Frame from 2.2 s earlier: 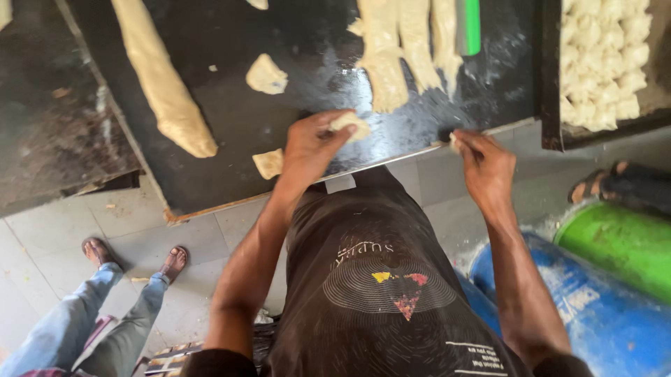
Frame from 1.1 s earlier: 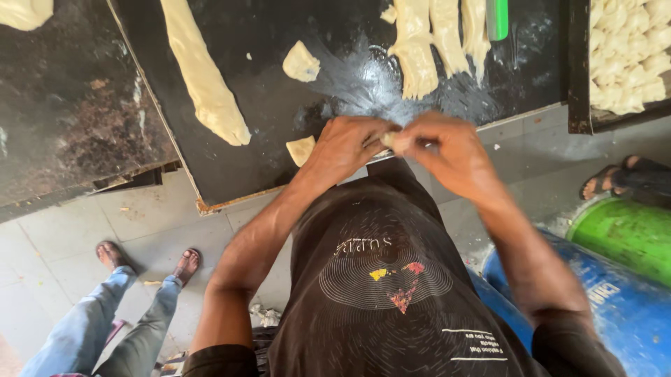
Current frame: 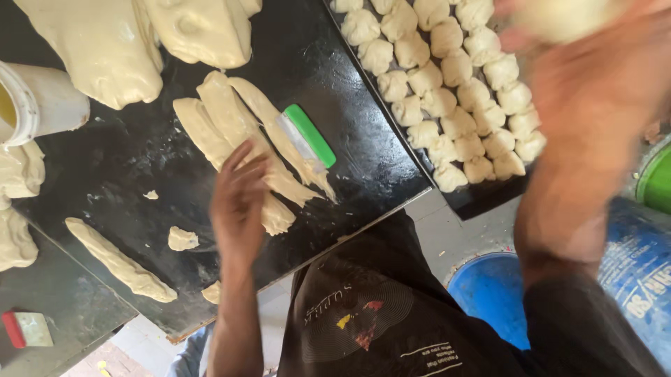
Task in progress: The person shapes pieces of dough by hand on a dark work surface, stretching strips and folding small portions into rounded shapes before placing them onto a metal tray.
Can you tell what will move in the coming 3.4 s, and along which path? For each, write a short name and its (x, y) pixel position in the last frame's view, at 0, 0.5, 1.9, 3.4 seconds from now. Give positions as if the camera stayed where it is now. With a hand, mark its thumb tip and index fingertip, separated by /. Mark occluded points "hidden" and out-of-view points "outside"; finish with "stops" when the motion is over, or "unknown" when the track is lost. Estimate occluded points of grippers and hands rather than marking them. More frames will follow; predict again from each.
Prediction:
square dough piece: (212, 292) (212, 292) (176, 289) (220, 254)
rounded dough lump: (182, 239) (182, 239) (198, 283) (226, 275)
left hand: (260, 183)/(265, 166) (229, 301)/(197, 288) (191, 278)/(182, 274) (229, 250)/(227, 235)
right hand: (547, 24)/(536, 16) (339, 84)/(316, 49) (201, 270)/(184, 254) (230, 288)/(204, 259)

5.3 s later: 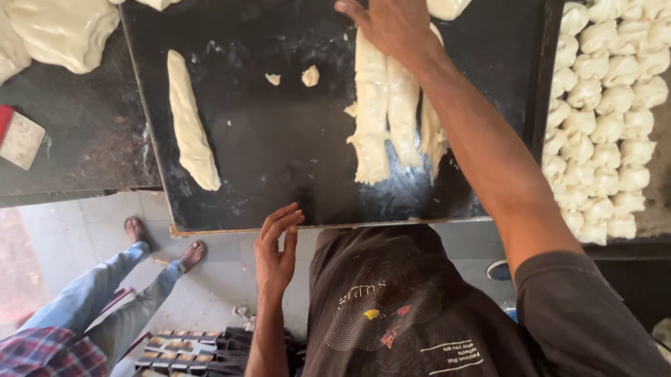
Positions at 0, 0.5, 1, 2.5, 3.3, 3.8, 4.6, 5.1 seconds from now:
green-handled dough scraper: (499, 115) (499, 115) (499, 115) (499, 115) (499, 115) (464, 124) (307, 188) (364, 182)
long dough strip: hidden (369, 135) (370, 193) (438, 210) (440, 202) (411, 209) stops
small dough portion: hidden hidden hidden hidden hidden hidden (263, 205) (242, 228)
left hand: (292, 226)/(298, 216) (364, 185)/(334, 127) (317, 229)/(303, 171) (349, 225)/(354, 188) (318, 225)/(321, 191) (301, 234)/(274, 191) (265, 213)/(256, 198) (252, 236)/(241, 221)

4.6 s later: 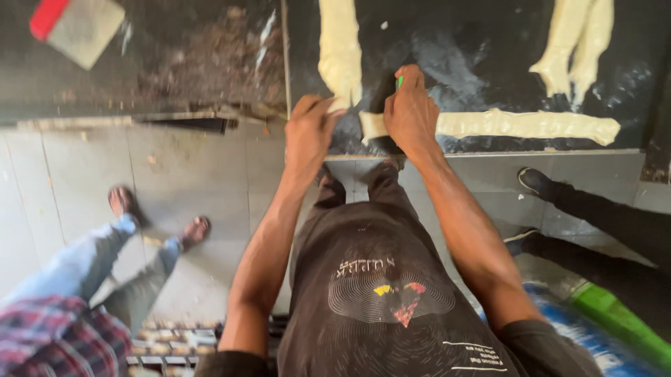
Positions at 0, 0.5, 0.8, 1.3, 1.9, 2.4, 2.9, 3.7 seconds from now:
green-handled dough scraper: (399, 82) (463, 77) (512, 79) (565, 77) (625, 31) (615, 7) stops
small dough portion: (339, 104) (328, 120) (362, 129) (421, 117) (479, 107) (415, 107) outside (479, 70)
dough end piece: hidden hidden hidden (612, 108) (612, 108) (586, 82) (544, 59) (457, 9)
left hand: (338, 115)/(332, 95) (338, 130)/(328, 110) (370, 137)/(369, 110) (437, 128)/(425, 102) (483, 114)/(478, 89) (417, 118)/(405, 92) outside (487, 76)/(491, 65)
right hand: (394, 93)/(402, 71) (457, 83)/(474, 60) (506, 89)/(527, 65) (566, 81)/(592, 53) (649, 11)/outside (568, 93)/(582, 76) (421, 21)/(415, 3) (486, 88)/(500, 69)

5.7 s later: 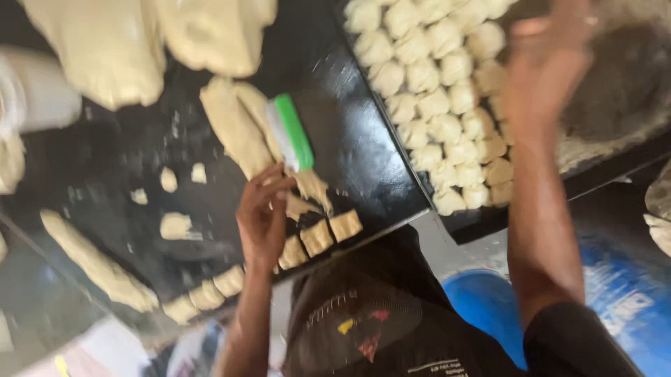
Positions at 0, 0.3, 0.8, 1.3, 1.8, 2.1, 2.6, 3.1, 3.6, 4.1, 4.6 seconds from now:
dough end piece: (176, 226) (176, 226) (176, 226) (176, 226) (176, 226) (176, 226) (176, 226) (176, 226) (176, 226) (163, 222) hidden
square dough piece: (346, 225) (346, 225) (184, 262) (172, 291) (194, 302) (242, 273) (324, 219) hidden hidden hidden hidden
square dough piece: (317, 238) (317, 238) (317, 238) (317, 238) (317, 238) (317, 238) (317, 238) (317, 238) (305, 209) (183, 277) (237, 260)
small dough scrap: (169, 179) (169, 179) (169, 179) (192, 276) hidden hidden hidden hidden hidden hidden hidden
small dough scrap: (199, 174) (199, 174) (191, 147) hidden hidden hidden hidden hidden hidden hidden hidden
left hand: (283, 186)/(291, 177) (318, 220)/(310, 199) (207, 259)/(198, 236) (196, 279)/(196, 263) (216, 279)/(213, 250) (255, 275)/(244, 238) (318, 219)/(328, 201) outside (317, 245)/(291, 211) (171, 289)/(171, 265) (244, 262)/(240, 238)
right hand: outside (355, 210)/(345, 199) (194, 156)/(179, 141) (206, 273)/(192, 266) (226, 295)/(197, 304) (271, 248)/(262, 241) (330, 223)/(321, 202) outside (321, 223)/(313, 213) (165, 228)/(162, 218) (226, 270)/(206, 269)

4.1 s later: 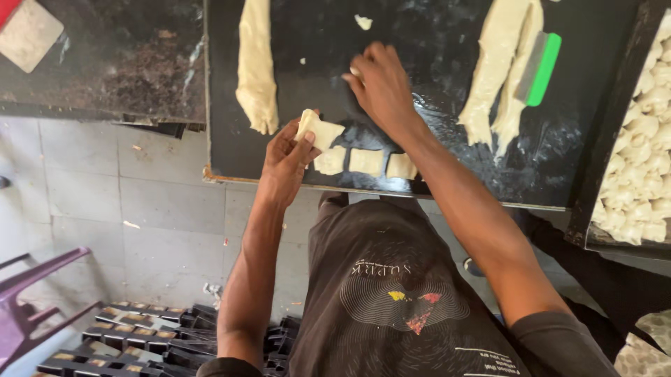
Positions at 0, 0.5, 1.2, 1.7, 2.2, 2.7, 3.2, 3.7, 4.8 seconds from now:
square dough piece: (318, 130) (388, 157) (416, 158) (490, 168) outside hidden hidden hidden hidden
square dough piece: (402, 167) (402, 167) (402, 167) (402, 167) (402, 167) (415, 186) (409, 161) (419, 169) (450, 153)
left hand: (311, 129)/(317, 112) (384, 164)/(394, 143) (414, 162)/(428, 139) (493, 167)/(497, 166) (572, 144)/(600, 144) (421, 193)/(436, 184) (414, 160)/(416, 157) (407, 187)/(414, 164) (437, 170)/(439, 150)
right hand: (347, 78)/(355, 69) (389, 156)/(389, 140) (431, 182)/(428, 165) (493, 199)/(514, 171) outside (660, 182)/(669, 173) (483, 146)/(489, 139) (426, 176)/(445, 145) (484, 200)/(496, 167)

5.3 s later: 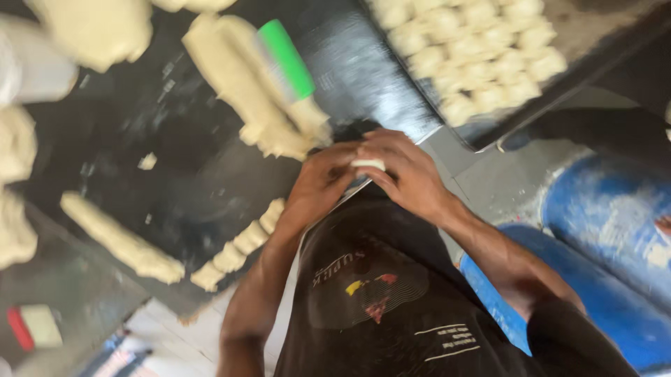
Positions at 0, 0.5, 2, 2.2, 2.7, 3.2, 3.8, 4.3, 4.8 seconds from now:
square dough piece: hidden hidden (207, 294) (201, 287) (227, 263) (300, 197) outside hidden hidden
square dough piece: (251, 238) (251, 238) (251, 238) (251, 238) (251, 238) (251, 238) (245, 235) (240, 233) (215, 224)
small dough scrap: (250, 134) (250, 134) (250, 134) (250, 134) (250, 134) (250, 134) (250, 134) (250, 134) (226, 218)
left hand: (355, 170)/(370, 152) (271, 178)/(272, 161) (266, 248)/(259, 218) (254, 233)/(258, 210) (281, 220)/(276, 199) (318, 184)/(329, 165) (272, 143)/(277, 130) (237, 245)/(234, 236) (210, 236)/(206, 220)
right hand: (367, 170)/(363, 155) outside (259, 245)/(254, 234) (267, 255)/(245, 249) (284, 231)/(278, 224) (332, 200)/(323, 179) (634, 13)/outside (336, 110)/(331, 115) (216, 225)/(213, 220)

